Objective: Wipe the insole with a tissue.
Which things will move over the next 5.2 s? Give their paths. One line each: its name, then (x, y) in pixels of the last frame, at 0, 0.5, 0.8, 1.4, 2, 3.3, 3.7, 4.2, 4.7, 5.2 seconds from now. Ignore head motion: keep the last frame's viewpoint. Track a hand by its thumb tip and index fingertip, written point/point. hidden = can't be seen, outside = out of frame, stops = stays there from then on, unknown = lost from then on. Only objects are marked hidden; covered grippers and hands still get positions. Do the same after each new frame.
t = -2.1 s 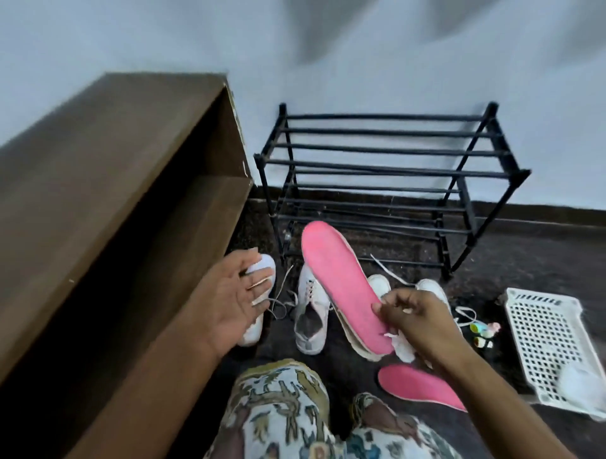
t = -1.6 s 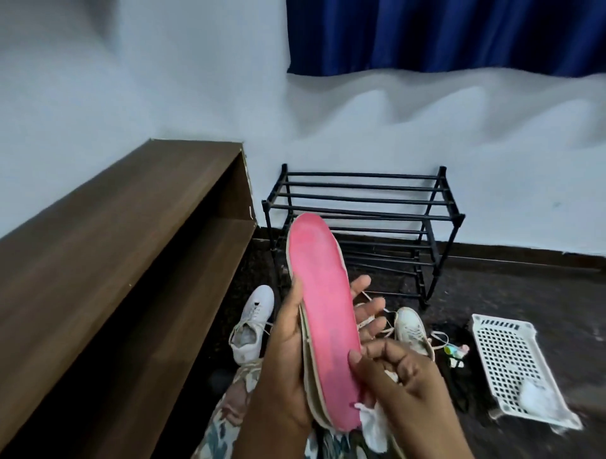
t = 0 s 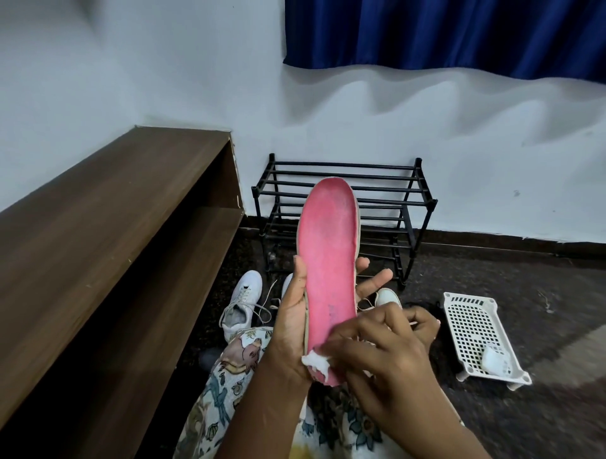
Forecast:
pink insole: (329, 279) (337, 272) (332, 269) (332, 297) (339, 290) (322, 283) (322, 279) (320, 282) (335, 282) (349, 295)
crumpled white tissue: (316, 362) (316, 288) (326, 272) (320, 275) (332, 218) (331, 372) (346, 298) (322, 369) (339, 344) (366, 220)
left hand: (309, 258)/(370, 271) (318, 256)/(373, 265) (316, 255)/(376, 257) (313, 262)/(369, 265) (315, 258)/(369, 264) (294, 261)/(354, 260) (309, 257)/(361, 255) (306, 264)/(348, 258) (318, 261)/(364, 258) (337, 269)/(382, 272)
right hand: (335, 348)/(317, 347) (331, 288)/(319, 277) (327, 272)/(317, 263) (326, 279)/(314, 276) (341, 216)/(332, 214) (339, 377)/(325, 371) (350, 303)/(340, 291) (344, 365)/(316, 364) (345, 344)/(334, 338) (378, 223)/(362, 215)

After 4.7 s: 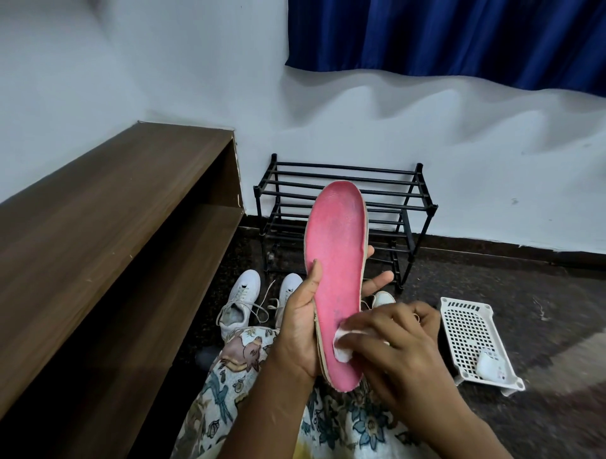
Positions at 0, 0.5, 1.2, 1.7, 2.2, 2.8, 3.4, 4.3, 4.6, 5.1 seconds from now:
pink insole: (338, 284) (352, 297) (349, 312) (351, 302) (330, 280) (320, 277) (308, 227) (310, 370) (313, 368) (314, 368)
pink insole: hidden hidden hidden hidden hidden hidden (381, 371) (381, 371) (385, 381) (382, 384)
crumpled white tissue: (343, 344) (371, 224) (344, 294) (355, 233) (320, 316) (346, 336) (349, 250) (336, 361) (359, 359) (368, 339)
left hand: (322, 262)/(367, 261) (342, 270)/(385, 275) (307, 263)/(386, 272) (322, 265)/(381, 277) (316, 259)/(376, 274) (298, 253)/(353, 245) (312, 234)/(308, 220) (273, 379)/(275, 379) (274, 378)/(275, 379) (274, 362)/(273, 362)
right hand: (348, 345)/(337, 338) (383, 227)/(367, 218) (356, 296)/(334, 297) (365, 236)/(350, 231) (332, 320)/(313, 315) (355, 340)/(342, 332) (336, 258)/(339, 248) (337, 363)/(331, 361) (355, 360)/(357, 357) (378, 408)/(377, 390)

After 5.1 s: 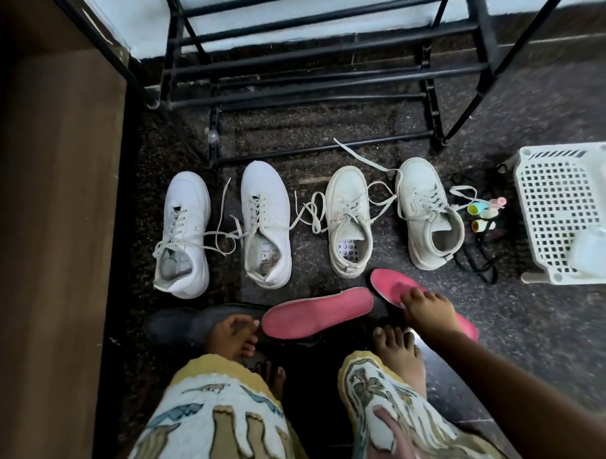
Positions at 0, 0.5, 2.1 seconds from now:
pink insole: (419, 301) (472, 278) hidden
crumpled white tissue: (417, 300) (542, 368) hidden
left hand: (256, 323)/(254, 325) (88, 273)/(207, 225) unknown
right hand: (417, 339)/(416, 318) (505, 348)/(515, 327) unknown

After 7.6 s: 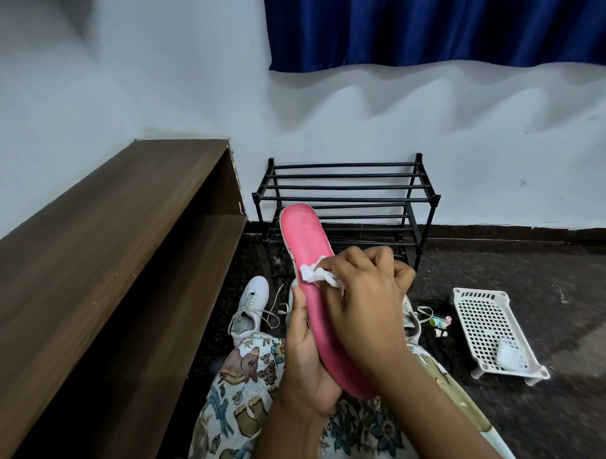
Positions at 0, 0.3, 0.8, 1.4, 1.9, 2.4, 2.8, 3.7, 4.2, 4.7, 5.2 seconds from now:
pink insole: hidden hidden hidden (325, 300) (345, 313) (363, 324) (351, 307) (355, 319) (344, 309) (342, 305) (369, 323)
crumpled white tissue: (318, 274) (327, 343) (326, 276) (349, 374) (346, 265) (362, 219) (341, 320) (348, 249) (357, 393) (362, 343) (377, 212)
right hand: (329, 278)/(318, 271) (337, 348)/(322, 334) (344, 274)/(330, 263) (359, 377)/(346, 363) (360, 272)/(346, 255) (362, 222)/(352, 216) (353, 321)/(331, 307) (355, 255)/(347, 245) (366, 395)/(347, 377) (366, 347)/(360, 326) (381, 217)/(370, 203)

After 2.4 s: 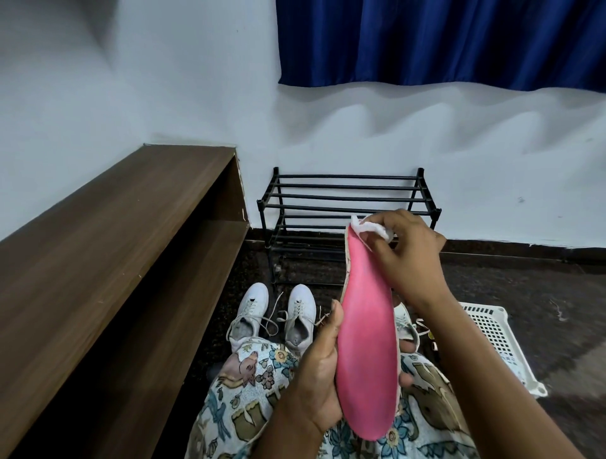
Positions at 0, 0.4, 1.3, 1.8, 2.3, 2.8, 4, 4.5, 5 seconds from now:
pink insole: (367, 329) (356, 313) (360, 324) (349, 315) (348, 311) (373, 329) (339, 322) (322, 272) (352, 298)
crumpled white tissue: (368, 228) (347, 324) (354, 256) (360, 396) (366, 348) (383, 222) (406, 374) (460, 373) (435, 368)
left hand: (352, 308)/(399, 318) (338, 296)/(388, 302) (348, 301)/(390, 302) (323, 299)/(376, 299) (327, 294)/(381, 299) (356, 320)/(401, 326) (316, 292)/(358, 298) (324, 265)/(332, 247) (354, 295)/(348, 291)
right hand: (369, 231)/(359, 225) (358, 326)/(337, 312) (361, 262)/(353, 253) (370, 399)/(351, 380) (370, 352)/(365, 331) (387, 227)/(376, 213) (398, 376)/(386, 363) (461, 370)/(450, 365) (432, 377)/(437, 371)

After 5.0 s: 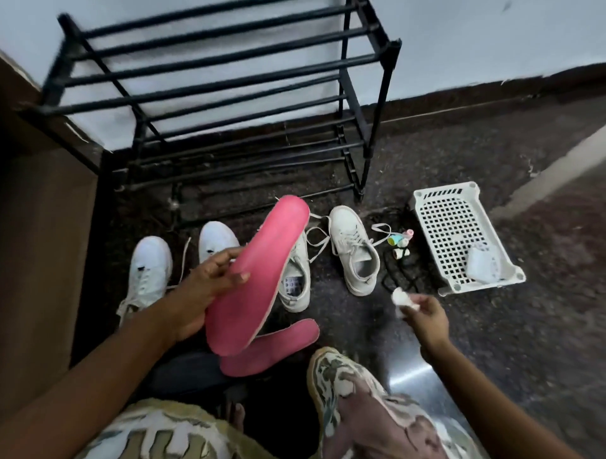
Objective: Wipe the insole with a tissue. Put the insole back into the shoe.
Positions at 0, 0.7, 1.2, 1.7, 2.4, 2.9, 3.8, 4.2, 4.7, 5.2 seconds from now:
pink insole: (259, 275) (287, 320) (362, 315) (412, 312) (396, 300) (373, 281) (366, 264) (362, 262) stops
left hand: (254, 283)/(257, 253) (274, 314)/(282, 306) (337, 253)/(339, 250) (359, 257)/(359, 267) (361, 247)/(364, 246) (361, 247)/(366, 245) (360, 249)/(362, 247) (360, 250)/(363, 247) (360, 248)/(363, 247) (286, 271)/(293, 267)
right hand: (401, 311)/(407, 304) (340, 284)/(347, 249) unknown

